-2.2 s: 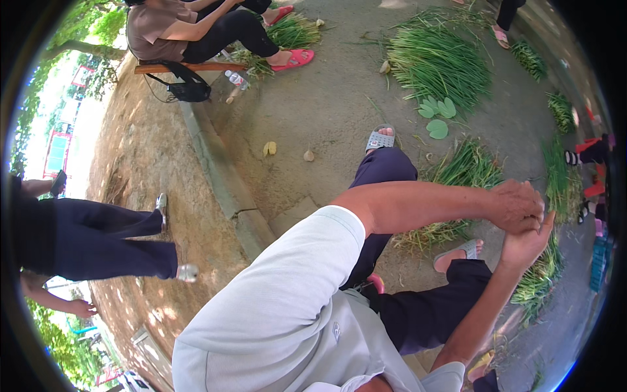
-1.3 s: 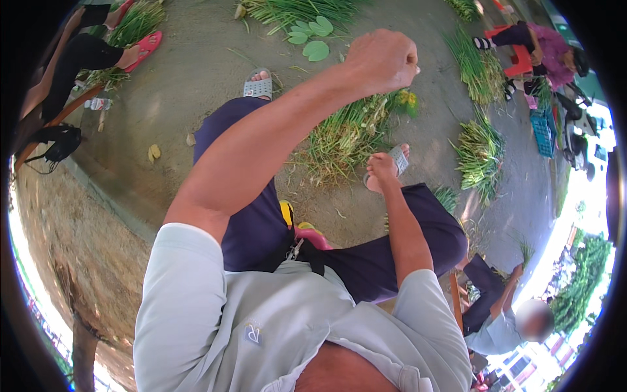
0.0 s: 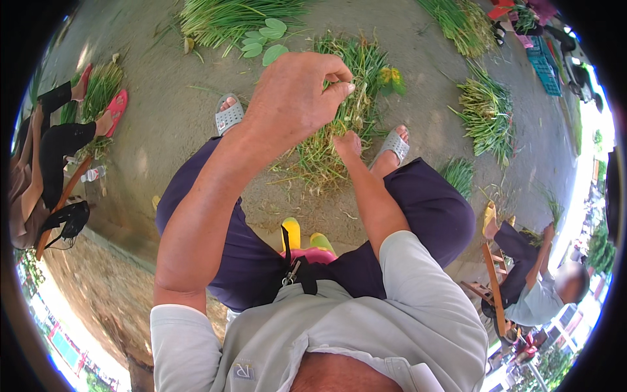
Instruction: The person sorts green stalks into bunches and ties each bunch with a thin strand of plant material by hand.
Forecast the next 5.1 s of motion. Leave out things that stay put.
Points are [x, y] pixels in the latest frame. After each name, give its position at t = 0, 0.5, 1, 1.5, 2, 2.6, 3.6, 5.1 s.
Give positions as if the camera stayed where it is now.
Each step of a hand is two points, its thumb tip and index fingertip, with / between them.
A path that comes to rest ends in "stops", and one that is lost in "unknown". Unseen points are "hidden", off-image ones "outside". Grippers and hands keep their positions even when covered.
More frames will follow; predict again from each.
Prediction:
bunch of green stalks: hidden hidden hidden hidden [352, 114] [364, 100] [428, 40] [356, 36]
left hand: [347, 88]/[341, 79] [353, 93]/[349, 80] [347, 97]/[345, 87] [343, 102]/[340, 90] [347, 103]/[345, 88] [349, 107]/[347, 91] [417, 85]/[393, 91] [376, 67]/[371, 75]
right hand: [335, 138]/[343, 143] [345, 127]/[352, 132] [343, 128]/[352, 135] [344, 128]/[360, 129] [338, 137]/[343, 140] [358, 123]/[364, 133] [413, 92]/[409, 100] [336, 122]/[345, 122]

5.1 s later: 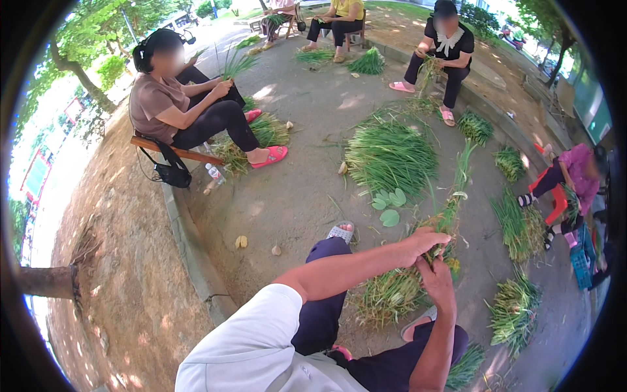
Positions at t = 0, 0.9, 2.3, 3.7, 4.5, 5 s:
bunch of green stalks: [447, 220] [447, 239] [460, 242] [440, 218] [443, 228] [454, 245]
left hand: [449, 239]/[445, 243] [453, 255]/[450, 253] [448, 261]/[441, 263] [438, 235]/[428, 238] [446, 241]/[435, 243] [441, 261]/[430, 260]
right hand: [421, 258]/[422, 264] [438, 279]/[443, 278] [476, 246]/[482, 240] [517, 267]/[515, 267] [475, 259]/[476, 259] [449, 248]/[451, 251]

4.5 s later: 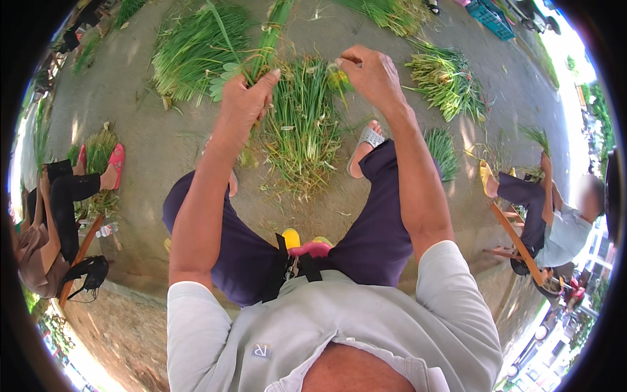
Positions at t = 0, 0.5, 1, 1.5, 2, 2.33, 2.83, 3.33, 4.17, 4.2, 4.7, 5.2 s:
bunch of green stalks: [263, 65] [303, 67] [302, 73] [294, 67] [250, 62] [233, 61] [241, 60] [243, 56] [269, 52] [269, 54] [284, 53] [282, 56]
thin stalk with a pale bud: hidden hidden hidden [352, 29] [370, 37] [389, 42] [339, 75] hidden hidden hidden hidden hidden
left hand: [280, 74]/[270, 87] [302, 94]/[291, 103] [311, 98]/[302, 104] [294, 77]/[302, 93] [265, 69]/[269, 80] [247, 64]/[252, 73] [256, 65]/[259, 74] [258, 63]/[261, 73] [284, 68]/[282, 74] [285, 69]/[284, 74] [295, 80]/[295, 87] [292, 80]/[296, 89]
right hand: [342, 61]/[346, 60] [288, 78]/[299, 78] [299, 60]/[304, 73] [341, 32]/[341, 46] [376, 25]/[374, 39] [392, 33]/[390, 46] [339, 68]/[346, 71] [351, 46]/[354, 47] [330, 51]/[333, 57] [326, 53]/[329, 58] [303, 58]/[307, 67] [319, 44]/[317, 52]

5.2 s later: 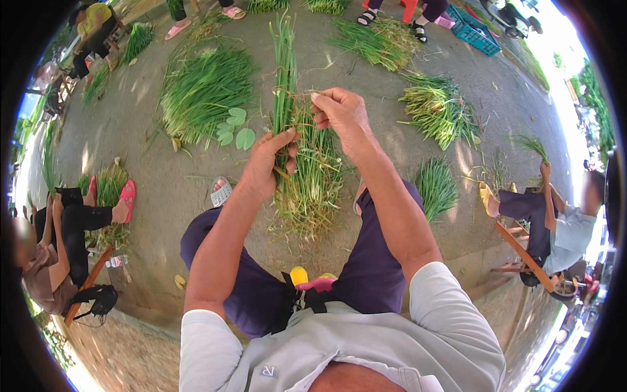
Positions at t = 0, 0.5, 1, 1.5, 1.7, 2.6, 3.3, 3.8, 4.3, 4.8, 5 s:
bunch of green stalks: [282, 108] [273, 108] [277, 113] [269, 114] [259, 112] [318, 69] [399, 96] [411, 94] [414, 92] [422, 92] [425, 88]
left hand: [292, 130]/[296, 138] [285, 125]/[290, 134] [287, 128]/[293, 136] [280, 126]/[283, 134] [270, 121]/[274, 130] [261, 69]/[282, 86] [360, 22]/[382, 49] [370, 17]/[392, 48] [367, 20]/[391, 52] [374, 17]/[398, 52] [376, 15]/[402, 52]
right hand: [314, 95]/[313, 102] [303, 112]/[301, 121] [292, 119]/[295, 128] [292, 123]/[295, 133] [290, 120]/[293, 129] [500, 86]/[468, 158] [531, 116]/[506, 157] [533, 117]/[509, 153] [538, 121]/[512, 154] [542, 122]/[516, 150] [544, 123]/[518, 149]

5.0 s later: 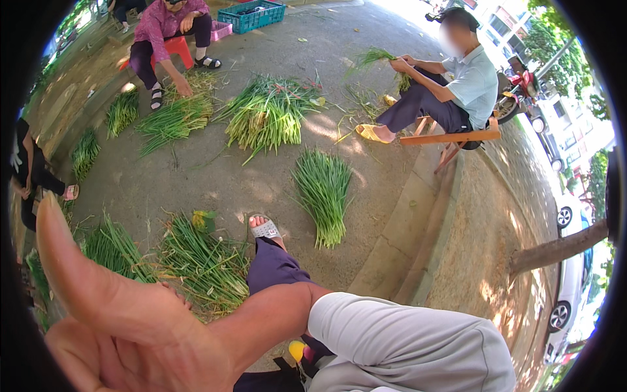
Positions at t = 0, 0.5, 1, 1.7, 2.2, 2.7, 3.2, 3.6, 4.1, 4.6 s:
bunch of green stalks: [140, 269] [139, 274] [133, 280] [138, 282] [140, 283] [129, 288] [133, 298] [129, 305] [122, 305] [126, 299]
left hand: [66, 330]/[93, 322] [68, 348]/[96, 341] unknown
right hand: [136, 377]/outside [136, 387]/outside outside [48, 277]/[62, 293] [129, 250]/[120, 233] [139, 254]/[127, 239] [149, 262]/[134, 254] [156, 286]/[142, 283] [151, 287]/[150, 280] [139, 270]/[145, 268]

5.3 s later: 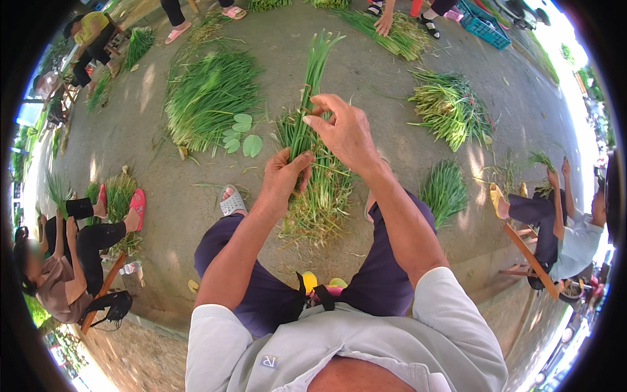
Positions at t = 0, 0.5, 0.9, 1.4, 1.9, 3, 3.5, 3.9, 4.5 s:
bunch of green stalks: [302, 125] [307, 132] [312, 135] [314, 137] [284, 129] [274, 116] [302, 120] [308, 126] [290, 124]
left hand: [309, 153]/[310, 161] [309, 158]/[308, 167] [308, 162]/[306, 169] [304, 166]/[300, 171] [285, 154]/[280, 164] [281, 140]/[282, 147] [302, 153]/[300, 160] [305, 157]/[302, 166] [290, 152]/[290, 160]
right hand: [311, 121]/[317, 104] [335, 102]/[338, 98] [327, 109]/[334, 100] [356, 90]/[356, 92] [413, 76]/[410, 78] [327, 166]/[328, 157] [319, 117]/[330, 94] [332, 109]/[333, 111] [402, 77]/[400, 77]

